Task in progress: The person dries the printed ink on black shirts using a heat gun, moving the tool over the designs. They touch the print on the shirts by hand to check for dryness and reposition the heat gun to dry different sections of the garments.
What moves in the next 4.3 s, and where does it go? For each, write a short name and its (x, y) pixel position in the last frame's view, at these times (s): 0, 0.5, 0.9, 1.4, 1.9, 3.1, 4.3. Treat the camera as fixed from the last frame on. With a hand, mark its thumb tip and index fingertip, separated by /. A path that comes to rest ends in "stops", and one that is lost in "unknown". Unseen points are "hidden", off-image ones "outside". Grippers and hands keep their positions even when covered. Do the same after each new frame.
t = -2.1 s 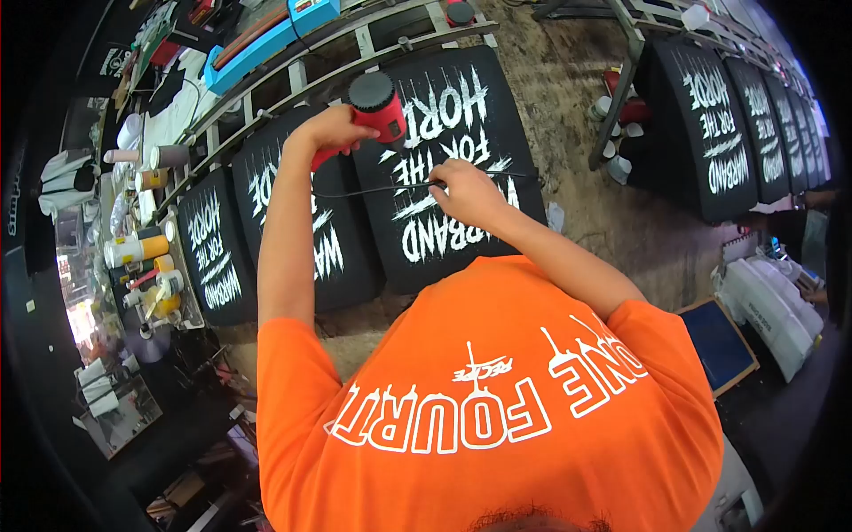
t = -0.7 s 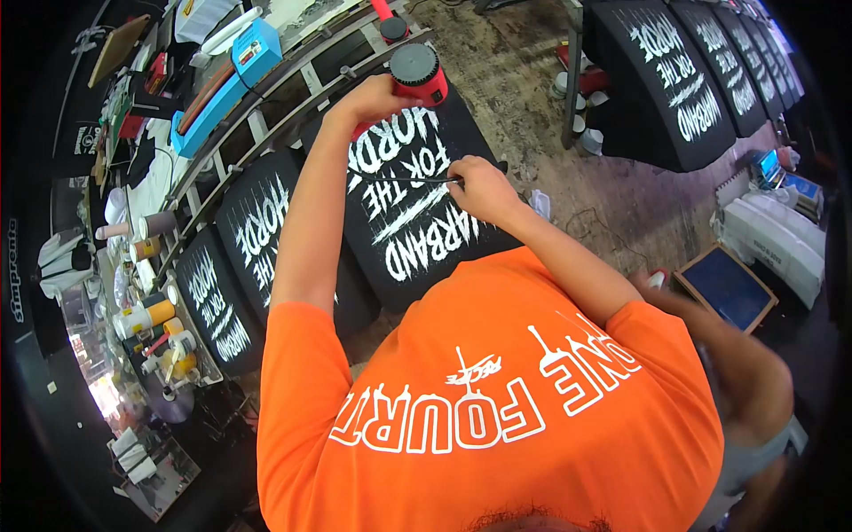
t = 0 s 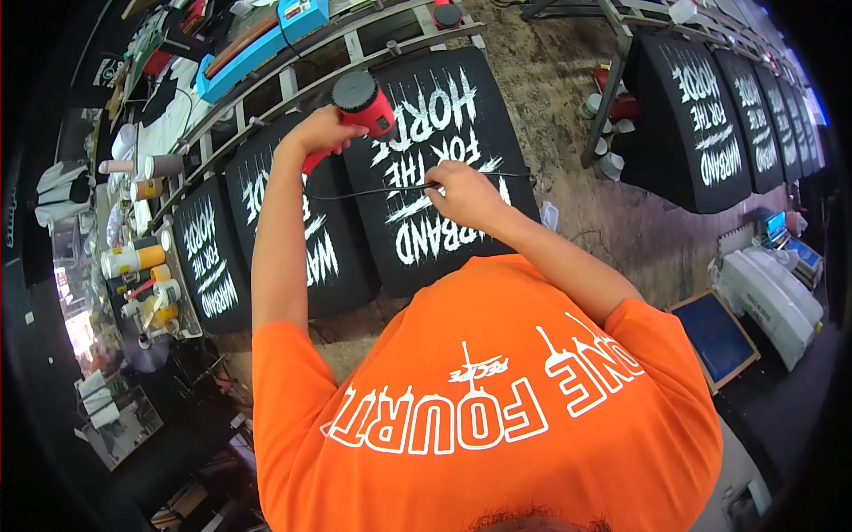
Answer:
red heat gun with black cord: (362, 106) (331, 131) (384, 94) (470, 65) (383, 95) (493, 45) (384, 90)
left hand: (367, 128)/(358, 124) (339, 150)/(332, 145) (390, 114)/(378, 109) (472, 86)/(456, 82) (387, 116)/(374, 112) (519, 63)/(514, 70) (424, 351)/(430, 357)
right hand: (430, 188)/(431, 182) (413, 209)/(412, 199) (447, 193)/(447, 185) (494, 178)/(496, 174) (448, 190)/(447, 181) (506, 146)/(525, 95) (412, 109)/(405, 78)

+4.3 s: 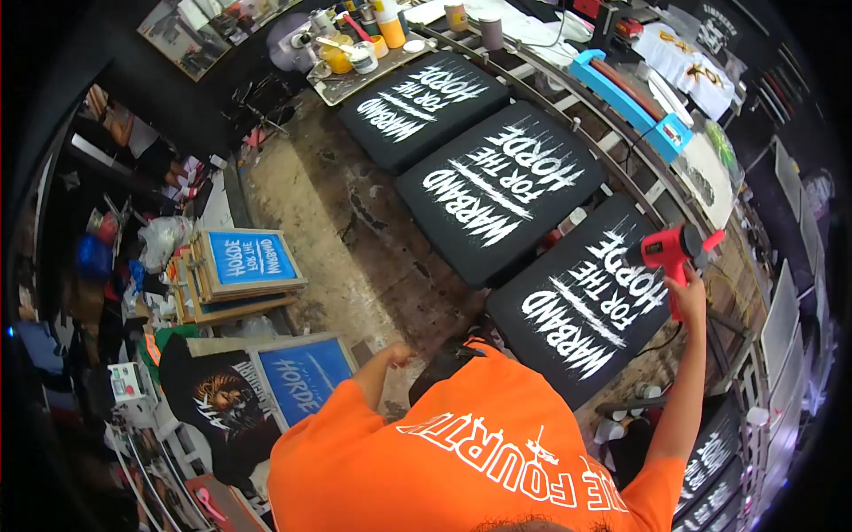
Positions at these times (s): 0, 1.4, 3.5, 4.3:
red heat gun with black cord: (671, 251) (713, 320) (676, 234) (648, 218)
left hand: (421, 351)/(413, 357) (470, 353)/(456, 359) unknown
right hand: (668, 278)/(680, 263) (704, 345)/(710, 345) (665, 264)/(680, 252) (650, 246)/(660, 225)

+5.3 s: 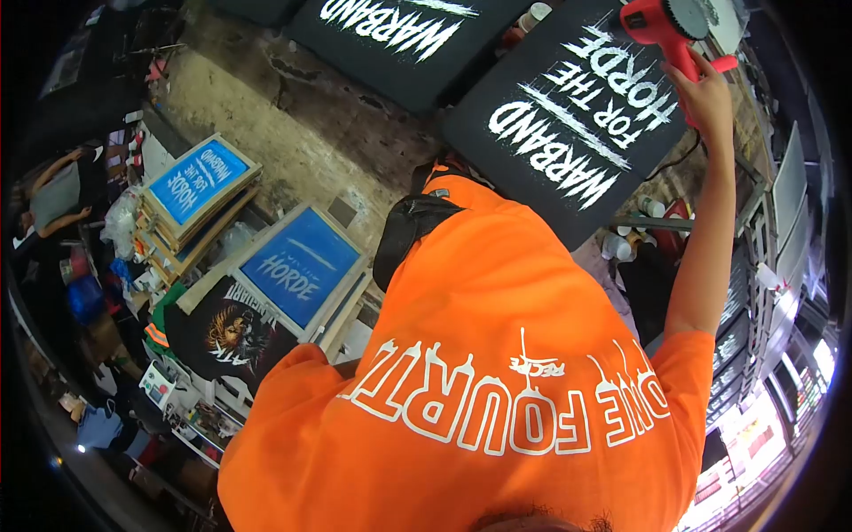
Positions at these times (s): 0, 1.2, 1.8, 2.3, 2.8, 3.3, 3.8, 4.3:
red heat gun with black cord: (663, 25) (690, 58) (741, 139) (729, 141) (720, 149) (725, 132) (705, 84) (660, 29)
right hand: (663, 61)/(682, 47) (693, 88)/(708, 72) (730, 167)/(748, 160) (720, 167)/(735, 159) (713, 176)/(725, 167) (717, 157)/(731, 150) (698, 115)/(712, 105) (663, 60)/(677, 47)

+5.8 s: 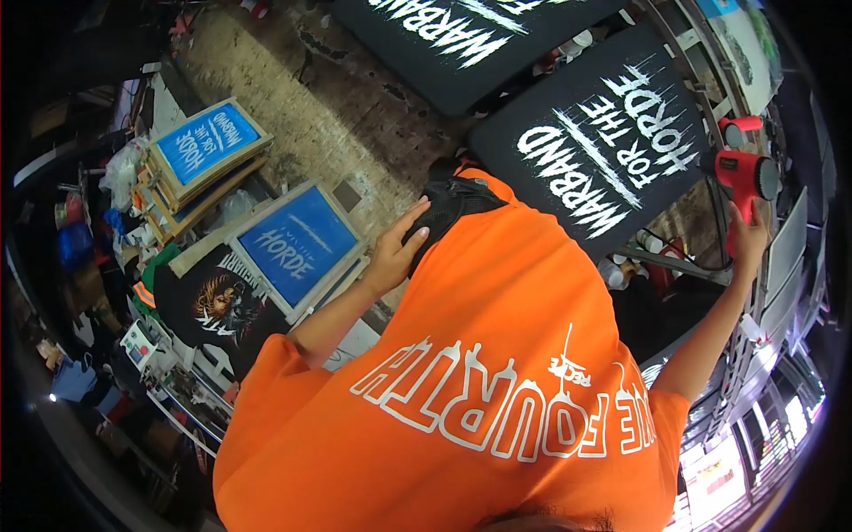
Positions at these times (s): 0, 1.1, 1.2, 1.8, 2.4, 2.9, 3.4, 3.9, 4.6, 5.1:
red heat gun with black cord: (743, 178) (695, 63) (693, 58) (699, 64) (717, 97) (740, 151) (747, 180) (749, 178) (714, 66) (708, 56)
right hand: (735, 200)/(748, 193) (691, 90)/(708, 79) (691, 85)/(707, 73) (697, 88)/(711, 79) (712, 124)/(727, 112) (731, 175)/(743, 167) (735, 197)/(744, 192) (736, 198)/(746, 197) (708, 89)/(726, 81) (709, 73)/(723, 67)

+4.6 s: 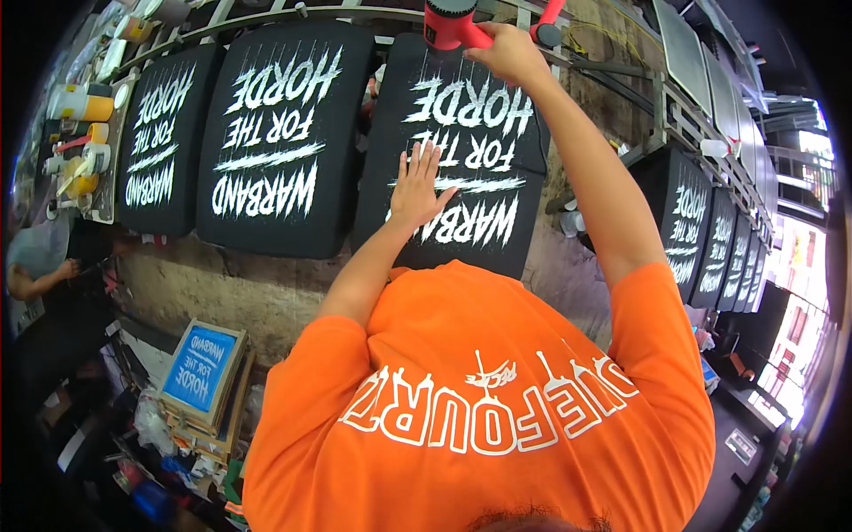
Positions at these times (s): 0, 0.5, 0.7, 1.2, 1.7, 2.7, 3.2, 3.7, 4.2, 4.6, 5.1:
red heat gun with black cord: (453, 21) (448, 14) (446, 14) (438, 27) (463, 23) (464, 25) (483, 32) (489, 26) (496, 26) (505, 36) (500, 42)
right hand: (464, 49)/(476, 19) (460, 29)/(468, 5) (456, 31)/(465, 6) (460, 49)/(464, 19) (479, 49)/(487, 23) (481, 52)/(486, 27) (498, 64)/(505, 36) (499, 60)/(512, 35) (505, 58)/(519, 36) (514, 70)/(525, 44) (514, 80)/(523, 54)

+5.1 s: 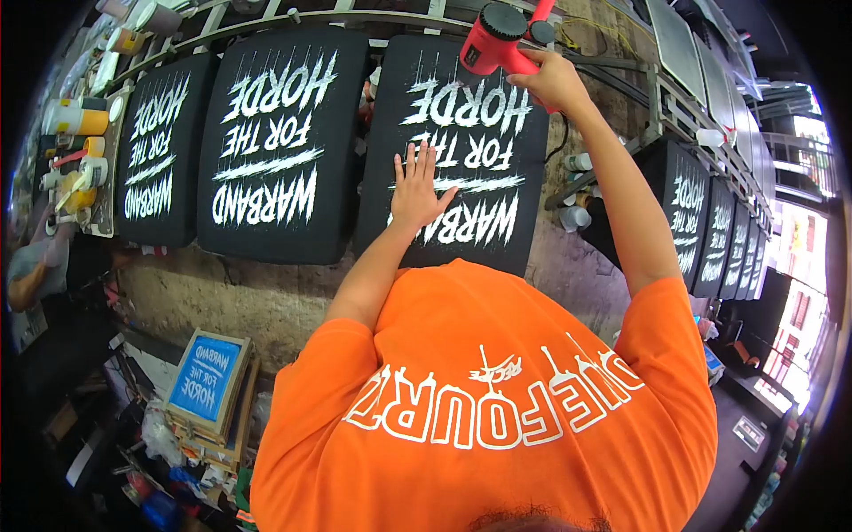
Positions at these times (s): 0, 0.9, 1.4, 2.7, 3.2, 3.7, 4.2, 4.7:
red heat gun with black cord: (495, 41) (526, 44) (530, 51) (542, 66) (557, 67) (565, 67) (567, 77) (580, 72)
left hand: (454, 183)/(430, 143) (454, 141)/(425, 105) (447, 142)/(418, 109) (450, 187)/(436, 148) unknown
right hand: (510, 79)/(518, 53) (531, 74)/(546, 51) (537, 83)/(552, 59) (553, 102)/(565, 82) (560, 102)/(574, 86) (565, 99)/(581, 87) (569, 109)/(585, 93) (576, 103)/(591, 89)

